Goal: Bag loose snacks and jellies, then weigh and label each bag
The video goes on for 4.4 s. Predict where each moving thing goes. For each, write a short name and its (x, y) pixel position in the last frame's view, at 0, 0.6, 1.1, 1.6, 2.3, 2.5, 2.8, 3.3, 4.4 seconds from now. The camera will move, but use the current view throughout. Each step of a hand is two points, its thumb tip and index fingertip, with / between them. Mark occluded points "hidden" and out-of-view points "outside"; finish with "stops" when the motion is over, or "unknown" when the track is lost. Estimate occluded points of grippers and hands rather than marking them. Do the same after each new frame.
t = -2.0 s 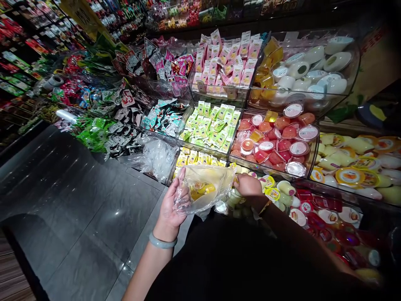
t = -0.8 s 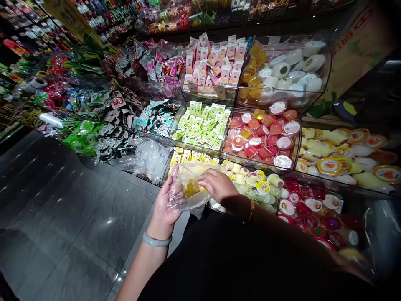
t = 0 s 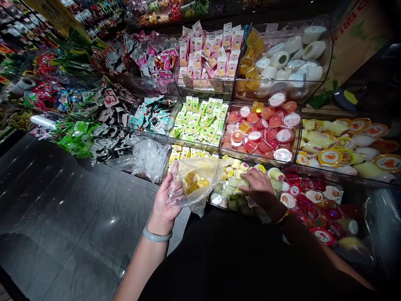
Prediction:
pale green jelly cup with white lid: hidden (239, 170) (196, 177) (196, 179) (196, 178) (196, 178) (196, 179) stops
cream yellow jelly cup: hidden hidden hidden hidden (256, 172) (246, 165) (195, 175) hidden hidden
left hand: (173, 176)/(178, 166) (171, 178)/(176, 167) (171, 178)/(176, 167) (169, 177)/(174, 166) (171, 175)/(175, 165) (171, 175)/(176, 165) (171, 175)/(177, 163) (165, 177)/(170, 166) (163, 178)/(166, 168)
right hand: (243, 184)/(243, 176) (234, 176)/(238, 169) (199, 180)/(199, 169) (255, 172)/(258, 166) (252, 172)/(259, 167) (243, 169)/(247, 161) (200, 182)/(197, 169) (239, 165)/(237, 164) (218, 202)/(211, 203)

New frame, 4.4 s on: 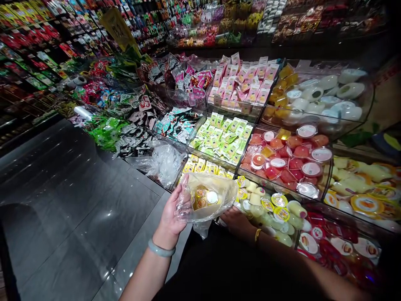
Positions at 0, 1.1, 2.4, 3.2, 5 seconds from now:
clear plastic bag: (206, 199) (207, 203) outside hidden hidden
pale green jelly cup: hidden (242, 204) outside hidden hidden
left hand: (182, 188)/(187, 178) (183, 190)/(189, 182) outside/(126, 263) outside unknown
right hand: (229, 224)/(221, 223) (245, 197)/(242, 198) (152, 282)/(163, 268) outside unknown

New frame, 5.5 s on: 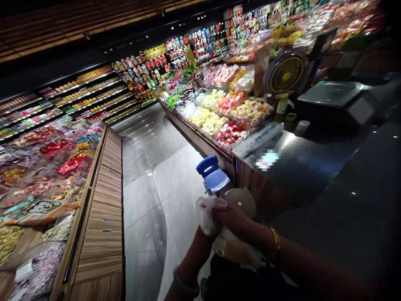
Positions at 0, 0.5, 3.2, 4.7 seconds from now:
clear plastic bag: (227, 238) (294, 233) (353, 73) (352, 72)
right hand: (206, 213)/(201, 206) (300, 218)/(280, 209) (357, 67)/(349, 69) (371, 102)/(362, 102)

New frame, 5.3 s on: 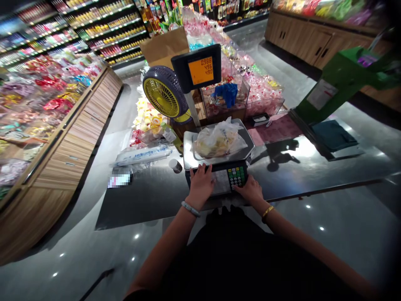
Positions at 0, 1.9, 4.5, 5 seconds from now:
clear plastic bag: (218, 140) (218, 140) (217, 165) (200, 188)
left hand: (213, 180)/(211, 166) (211, 174)/(211, 164) (208, 138)/(203, 132) (203, 164)/(186, 151)
right hand: (235, 185)/(246, 176) (260, 183)/(260, 185) (246, 144)/(250, 141) (193, 163)/(190, 161)

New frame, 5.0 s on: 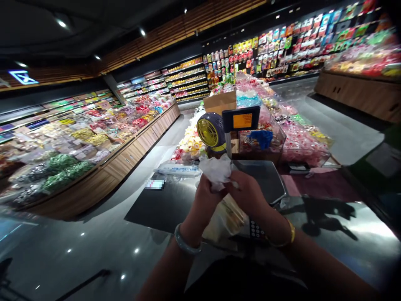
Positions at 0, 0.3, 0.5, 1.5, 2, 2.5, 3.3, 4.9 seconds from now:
clear plastic bag: (222, 209) (210, 216) (196, 231) (119, 282) outside outside outside outside
left hand: (230, 189)/(219, 174) (203, 191)/(206, 189) (189, 196)/(192, 194) (44, 268)/(50, 281) unknown
right hand: (222, 185)/(220, 183) (211, 183)/(209, 184) (186, 193)/(189, 177) (126, 242)/(134, 239) outside outside outside unknown

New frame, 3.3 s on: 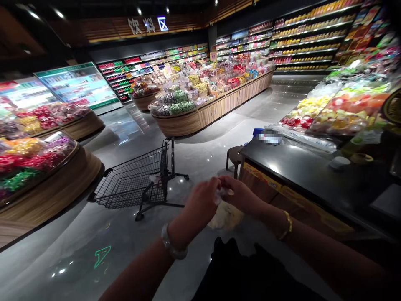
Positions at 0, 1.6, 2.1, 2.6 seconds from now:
clear plastic bag: (226, 213) (112, 160) (123, 172) (143, 184)
left hand: (216, 193)/(219, 190) (96, 158)/(97, 156) (115, 173)/(117, 172) (139, 184)/(140, 184)
right hand: (217, 195)/(214, 184) (98, 142)/(98, 141) (171, 171)/(178, 166) (172, 171)/(176, 170)

